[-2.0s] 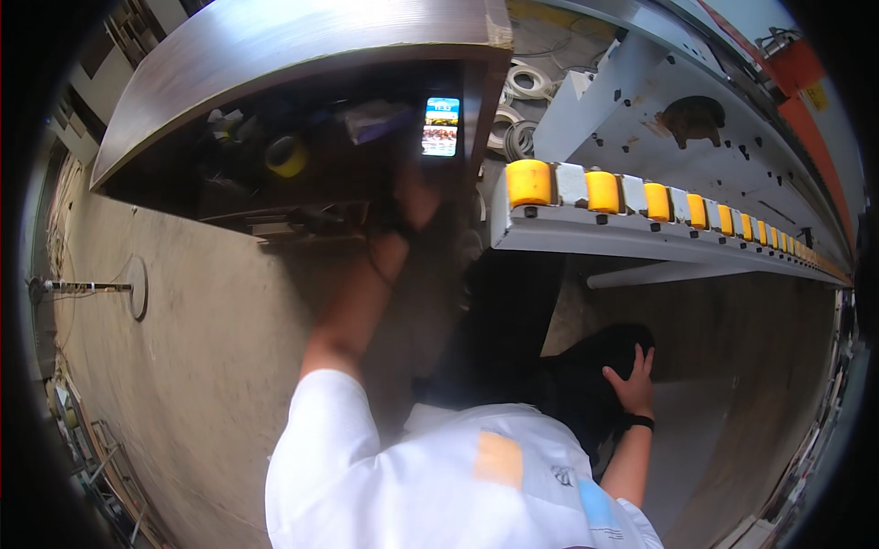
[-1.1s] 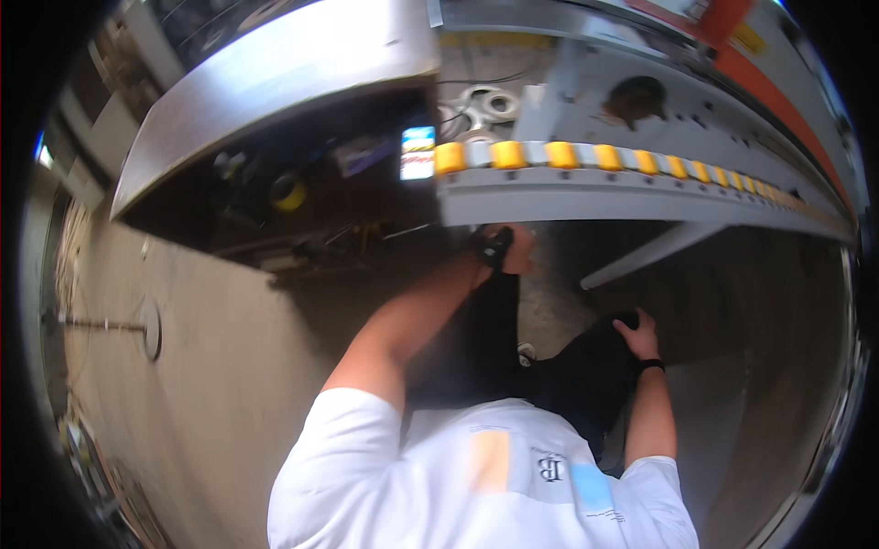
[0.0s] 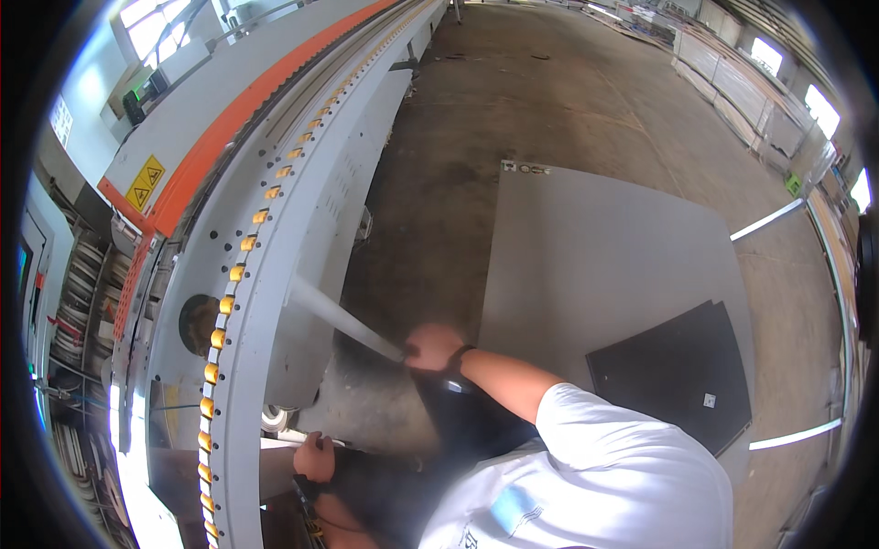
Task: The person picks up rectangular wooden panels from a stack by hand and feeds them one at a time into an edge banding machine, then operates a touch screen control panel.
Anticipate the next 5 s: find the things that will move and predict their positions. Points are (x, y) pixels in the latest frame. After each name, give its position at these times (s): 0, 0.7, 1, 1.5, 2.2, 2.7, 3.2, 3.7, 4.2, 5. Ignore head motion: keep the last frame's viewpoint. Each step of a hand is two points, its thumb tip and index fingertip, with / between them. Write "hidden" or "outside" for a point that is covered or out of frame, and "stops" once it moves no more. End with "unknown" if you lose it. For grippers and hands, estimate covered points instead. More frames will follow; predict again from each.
left hand: (326, 438)/(319, 435) (313, 443)/(303, 439) (314, 446)/(305, 442) (314, 451)/(314, 453) (315, 452)/(310, 448) (310, 452)/(306, 448) (307, 450)/(306, 449) (305, 450)/(304, 448) (341, 470)/(330, 459) (373, 489)/(376, 479)
right hand: (410, 363)/(411, 345) (408, 355)/(411, 328) (408, 355)/(410, 330) (409, 351)/(412, 337) (409, 348)/(411, 331) (410, 345)/(409, 327) (409, 344)/(408, 332) (407, 345)/(407, 333) (409, 347)/(409, 328) (409, 379)/(419, 372)

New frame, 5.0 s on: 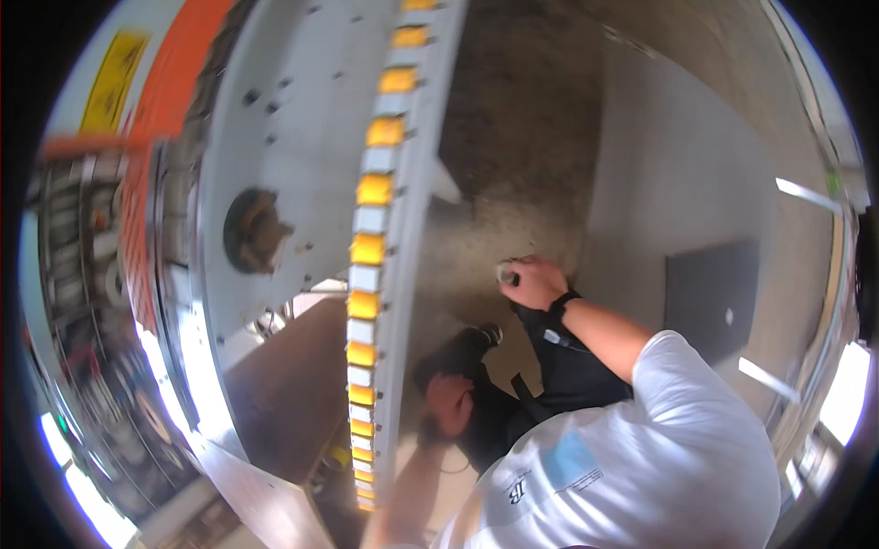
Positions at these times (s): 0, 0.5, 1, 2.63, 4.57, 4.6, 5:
dark gray wooden panel with white label: (711, 307) (711, 307) (710, 330) (660, 456) (337, 309) (336, 302) (337, 209)
left hand: (465, 397)/(468, 388) (474, 433)/(480, 426) (494, 459)/(497, 458) (604, 496)/(607, 484) (369, 521)/(377, 511) (369, 522)/(377, 511) (316, 533)/(318, 521)
right hand: (505, 285)/(512, 276) (527, 369)/(525, 366) (655, 398)/(647, 403) (643, 491)/(629, 487) (480, 469)/(496, 459) (481, 465)/(497, 455) (493, 401)/(508, 390)

